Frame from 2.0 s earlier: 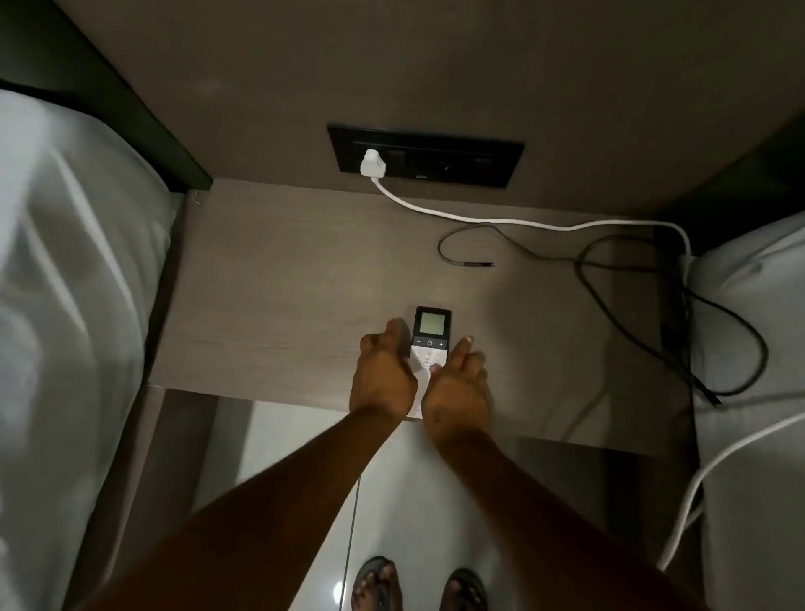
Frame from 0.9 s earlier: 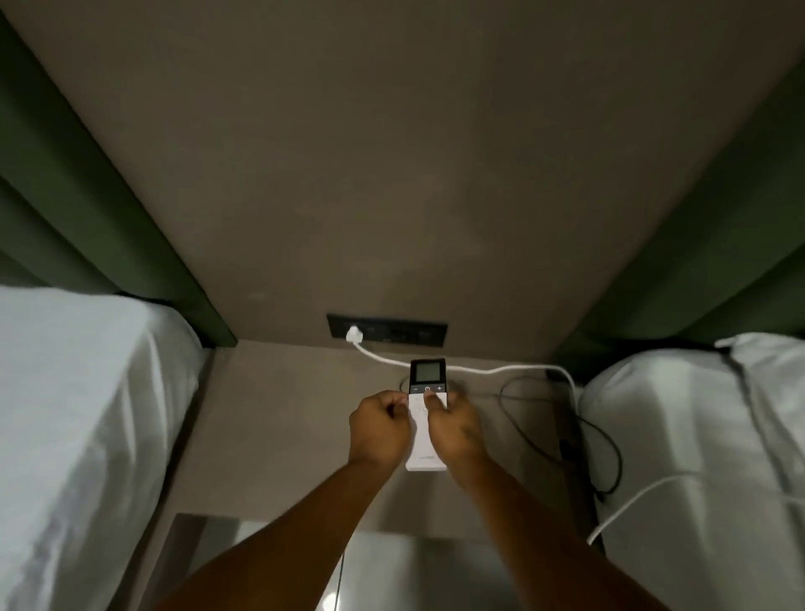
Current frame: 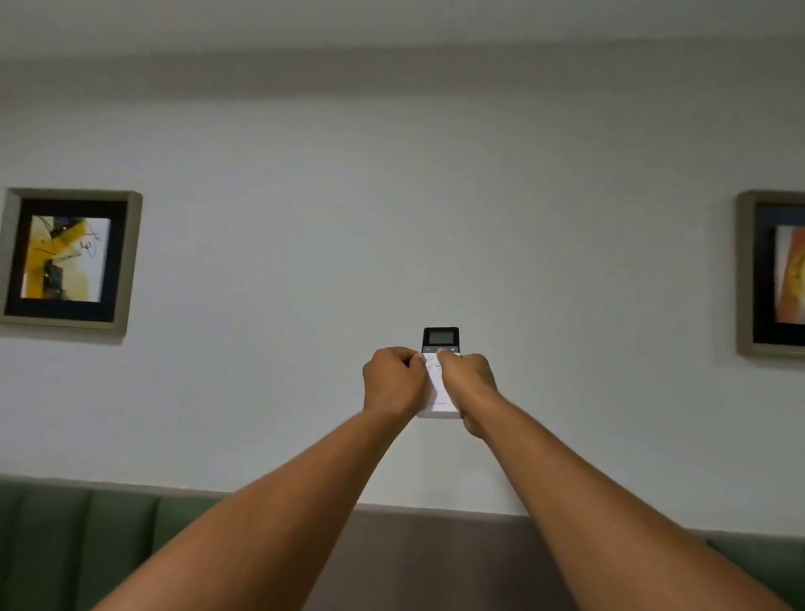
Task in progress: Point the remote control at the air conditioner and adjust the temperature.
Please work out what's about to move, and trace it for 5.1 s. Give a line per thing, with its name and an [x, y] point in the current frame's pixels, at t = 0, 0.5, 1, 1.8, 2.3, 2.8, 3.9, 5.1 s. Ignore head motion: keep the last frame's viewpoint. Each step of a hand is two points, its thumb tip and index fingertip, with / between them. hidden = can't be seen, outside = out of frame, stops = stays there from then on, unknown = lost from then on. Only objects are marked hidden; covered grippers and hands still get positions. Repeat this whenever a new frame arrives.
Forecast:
white air conditioner remote with black top: [440, 372] [369, 368] outside hidden hidden hidden hidden hidden
left hand: [412, 358]/[429, 366] [328, 357]/[346, 369] outside unknown
right hand: [444, 358]/[440, 369] [361, 353]/[353, 365] outside unknown

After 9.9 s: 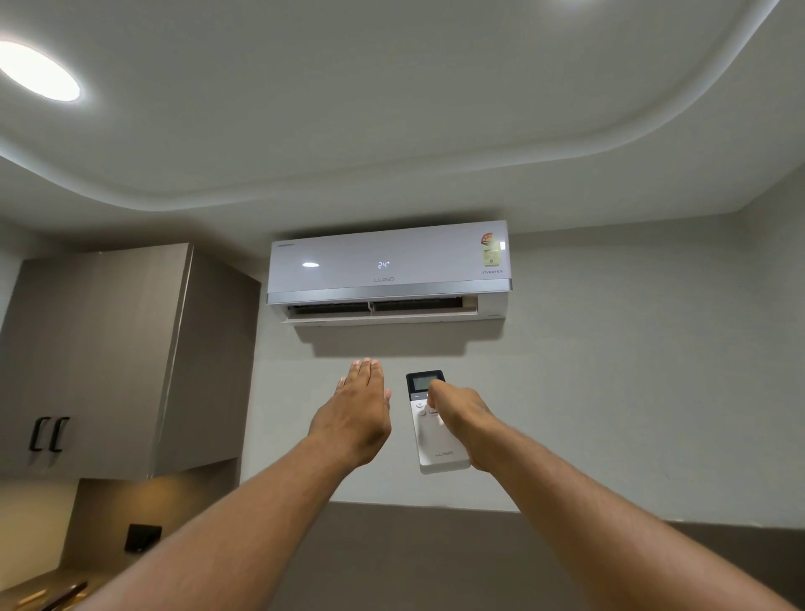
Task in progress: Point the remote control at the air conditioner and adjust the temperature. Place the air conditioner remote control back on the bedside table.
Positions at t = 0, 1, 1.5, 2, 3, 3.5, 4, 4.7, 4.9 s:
white air conditioner remote with black top: [435, 421] [434, 418] [438, 417] [540, 420] hidden hidden hidden hidden hidden
left hand: [384, 388]/[375, 357] [380, 388]/[370, 358] [382, 389]/[373, 359] [481, 393]/[464, 363] outside unknown
right hand: [434, 401]/[430, 412] [433, 397]/[431, 410] [440, 399]/[435, 410] [546, 401]/[541, 414] unknown

